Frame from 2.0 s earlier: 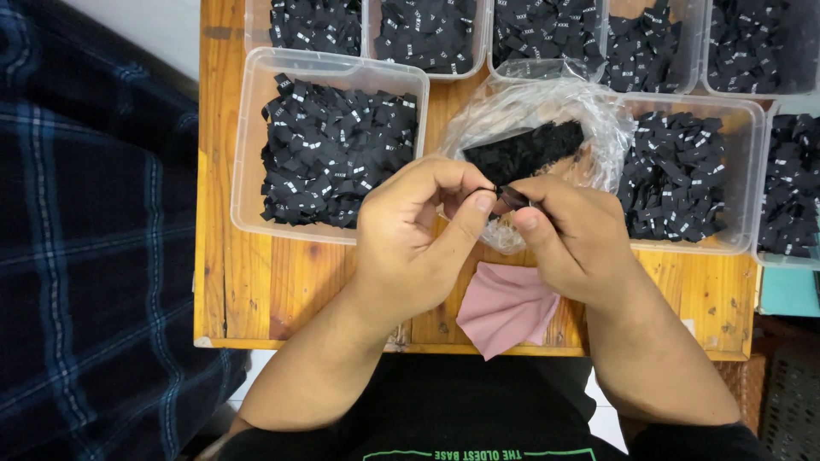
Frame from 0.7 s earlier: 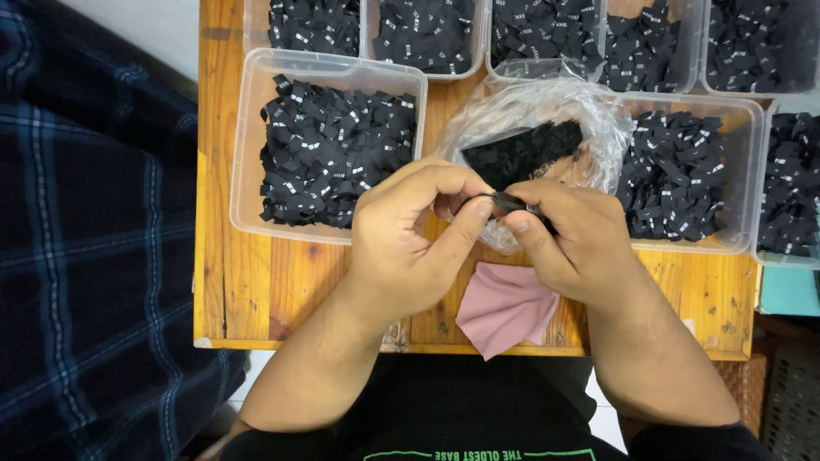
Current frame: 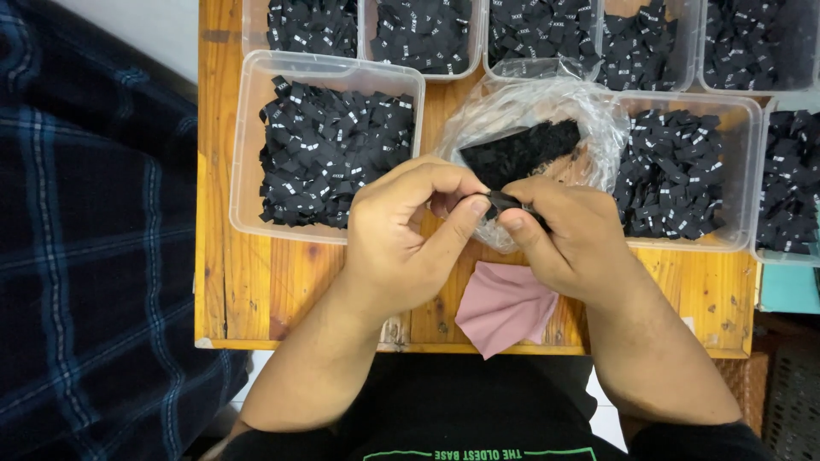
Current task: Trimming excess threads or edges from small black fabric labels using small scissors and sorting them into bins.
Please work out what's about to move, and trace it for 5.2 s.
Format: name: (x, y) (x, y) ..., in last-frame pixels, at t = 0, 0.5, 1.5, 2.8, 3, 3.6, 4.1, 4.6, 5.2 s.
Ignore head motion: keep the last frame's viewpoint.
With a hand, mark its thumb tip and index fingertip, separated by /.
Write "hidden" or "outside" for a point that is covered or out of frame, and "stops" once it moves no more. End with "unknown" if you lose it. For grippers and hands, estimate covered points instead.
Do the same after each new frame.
small black thread snips: (521, 207) (522, 196) (554, 202) (579, 187) (574, 184) (524, 198) (521, 202) stops
small black fabric label: (484, 196) (488, 186) (495, 194) (531, 195) (527, 174) (483, 171) (479, 177) (479, 180) (481, 186)
left hand: (480, 196)/(482, 200) (482, 190)/(489, 180) (486, 198)/(481, 190) (529, 201)/(524, 191) (522, 181)/(512, 153) (483, 180)/(455, 147) (481, 187)/(444, 152) (481, 190)/(442, 159) (483, 197)/(444, 169)
right hand: (510, 216)/(499, 210) (520, 206)/(506, 200) (508, 204)/(510, 196) (543, 195)/(535, 198) (575, 192)/(538, 182) (521, 210)/(510, 200) (514, 210)/(508, 202) (514, 216)/(507, 206) (515, 219)/(505, 208)

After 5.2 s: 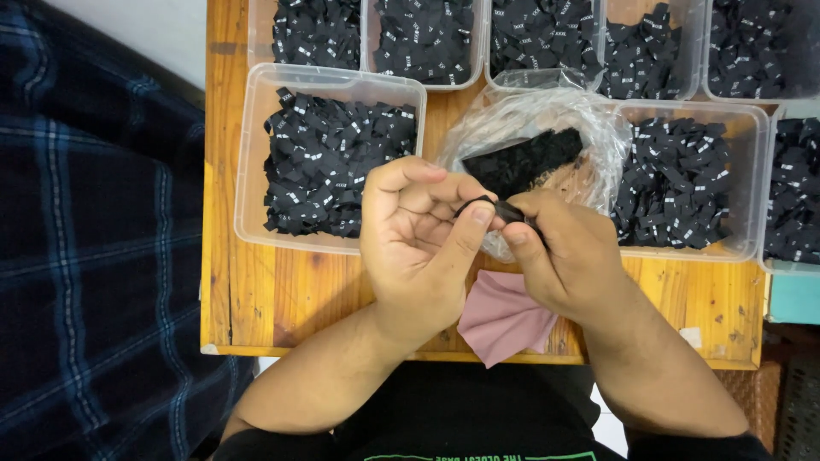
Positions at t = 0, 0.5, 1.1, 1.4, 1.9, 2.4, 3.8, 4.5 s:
small black thread snips: (521, 218) (520, 213) (526, 222) (526, 222) (524, 221) (523, 218) (547, 217) (573, 204)
small black fabric label: (480, 199) (483, 202) (493, 212) (495, 215) (495, 214) (497, 212) (493, 213) (514, 206)
left hand: (482, 209)/(443, 182) (485, 210)/(445, 180) (489, 215)/(462, 170) (494, 218)/(465, 170) (493, 218)/(467, 173) (492, 215)/(467, 164) (473, 209)/(473, 128) (476, 205)/(488, 167)
right hand: (516, 229)/(507, 217) (523, 223)/(511, 219) (520, 232)/(508, 222) (520, 235)/(508, 222) (518, 233)/(509, 223) (522, 228)/(512, 223) (493, 220)/(505, 198) (513, 211)/(530, 201)

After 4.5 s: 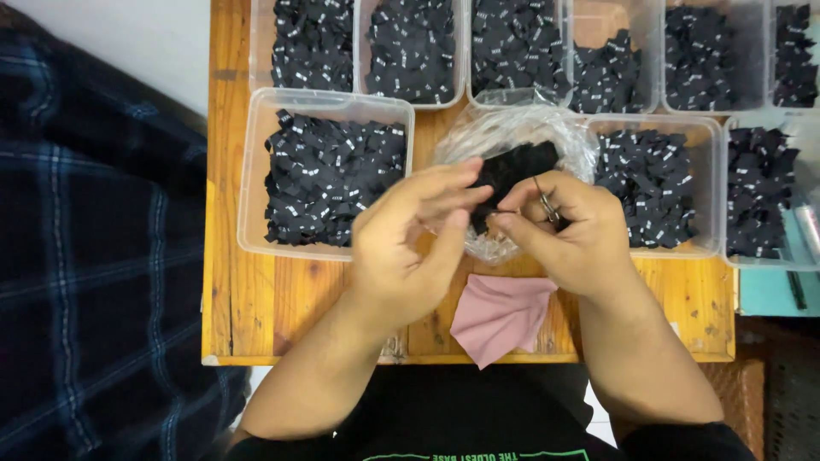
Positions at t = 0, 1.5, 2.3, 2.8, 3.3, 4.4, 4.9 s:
small black thread snips: (550, 209) (691, 153) (580, 260) (576, 265) (553, 257) (545, 252) (561, 249)
small black fabric label: hidden hidden hidden hidden (316, 190) (487, 263) (509, 245)
left hand: (461, 210)/(470, 176) (294, 176)/(309, 166) (306, 187)/(312, 192) (315, 194)/(318, 198) (311, 202)/(320, 189) (478, 267)/(482, 263) (501, 246)/(506, 236)
right hand: (497, 217)/(511, 207) (651, 166)/(658, 141) (557, 273)/(557, 235) (551, 277)/(546, 235) (535, 261)/(531, 220) (508, 260)/(501, 248) (520, 245)/(518, 241)

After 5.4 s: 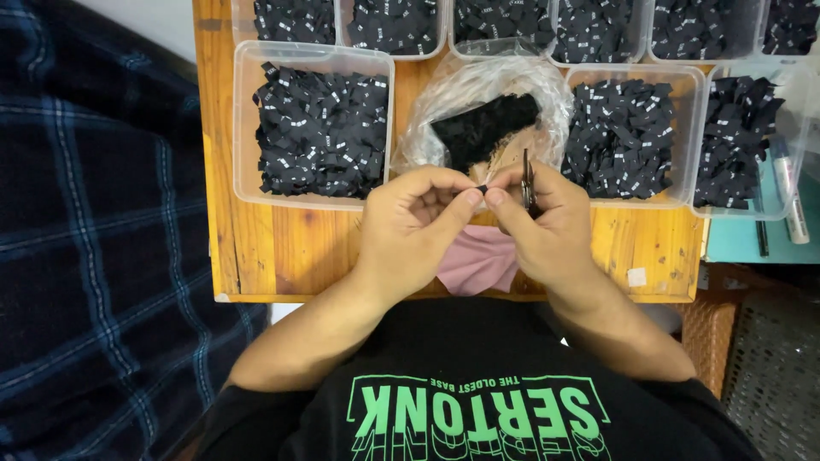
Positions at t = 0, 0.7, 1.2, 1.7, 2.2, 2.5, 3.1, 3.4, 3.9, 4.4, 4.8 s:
small black thread snips: (529, 190) (511, 195) (498, 200) (495, 197) (490, 194) (495, 186) (535, 190) (524, 187) (526, 182) (519, 181) (522, 177)
small black fabric label: (482, 191) (479, 180) (474, 180) (474, 179) (471, 178) (473, 179) (466, 174) (476, 175) (473, 172) (470, 178) (481, 185)
left hand: (475, 190)/(478, 182) (472, 182)/(479, 177) (470, 180)/(477, 183) (472, 180)/(479, 180) (471, 178)/(475, 178) (471, 178)/(473, 174) (466, 174)/(460, 162) (473, 178)/(464, 166) (470, 177)/(461, 166) (476, 178)/(476, 156) (474, 182)/(476, 168)
right hand: (491, 187)/(490, 183) (528, 193)/(492, 186) (504, 201)/(488, 213) (499, 199)/(481, 211) (497, 196)/(481, 212) (505, 188)/(483, 208) (500, 188)/(497, 176) (487, 188)/(488, 173) (488, 180)/(487, 169) (486, 183)/(484, 180) (485, 183)/(483, 183)

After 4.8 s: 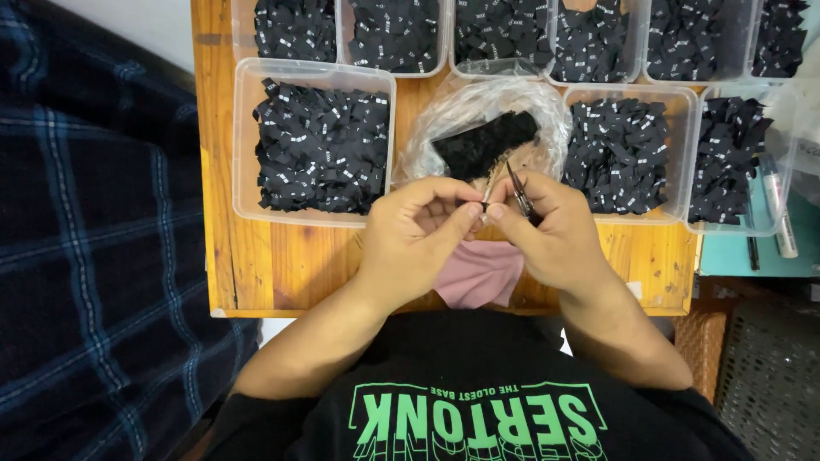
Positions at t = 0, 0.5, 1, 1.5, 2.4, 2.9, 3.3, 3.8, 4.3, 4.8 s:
small black thread snips: (523, 199) (520, 199) (511, 213) (508, 215) (499, 200) (492, 216) (491, 213) (490, 210) (487, 206) (479, 202)
small black fabric label: (483, 206) (471, 197) (477, 206) (478, 211) (471, 200) (460, 196) (462, 194) (463, 192) stops
left hand: (476, 204)/(479, 190) (468, 198)/(474, 194) (471, 202)/(479, 202) (473, 209)/(482, 206) (467, 202)/(477, 200) (451, 192)/(469, 200) (459, 195)/(471, 195) stops
right hand: (486, 203)/(485, 203) (520, 198)/(497, 194) (493, 214)/(484, 205) (492, 214)/(482, 206) (506, 203)/(483, 205) (482, 212)/(471, 213) (484, 209)/(473, 212) (483, 205)/(471, 209) (486, 203)/(470, 207) (487, 202)/(468, 214)

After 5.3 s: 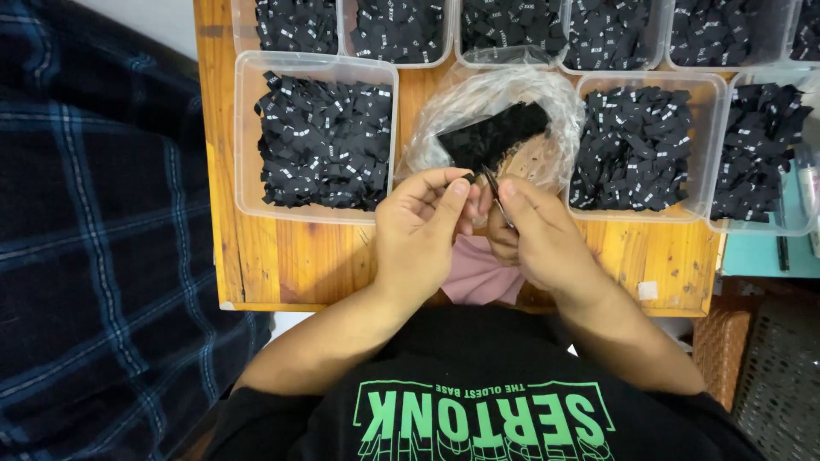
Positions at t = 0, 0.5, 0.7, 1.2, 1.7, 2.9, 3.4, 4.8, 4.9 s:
small black thread snips: (500, 202) (490, 195) (488, 199) (488, 201) (486, 199) (502, 192) (502, 205) (669, 181) (656, 175)
small black fabric label: (468, 177) (474, 186) (475, 193) (476, 193) (475, 191) (488, 189) (491, 197) (646, 164) (635, 158)
left hand: (463, 180)/(471, 173) (471, 189)/(474, 178) (473, 195)/(477, 186) (473, 194)/(476, 189) (473, 189)/(477, 187) (480, 189)/(486, 182) (487, 199)/(491, 191) (390, 199)/(382, 163) (359, 190)/(353, 158)
right hand: (506, 179)/(489, 221) (497, 201)/(478, 210) (493, 204)/(476, 213) (493, 203)/(478, 215) (493, 203)/(478, 216) (513, 196)/(491, 208) (509, 205)/(492, 219) (641, 167)/(641, 173) (632, 168)/(631, 166)

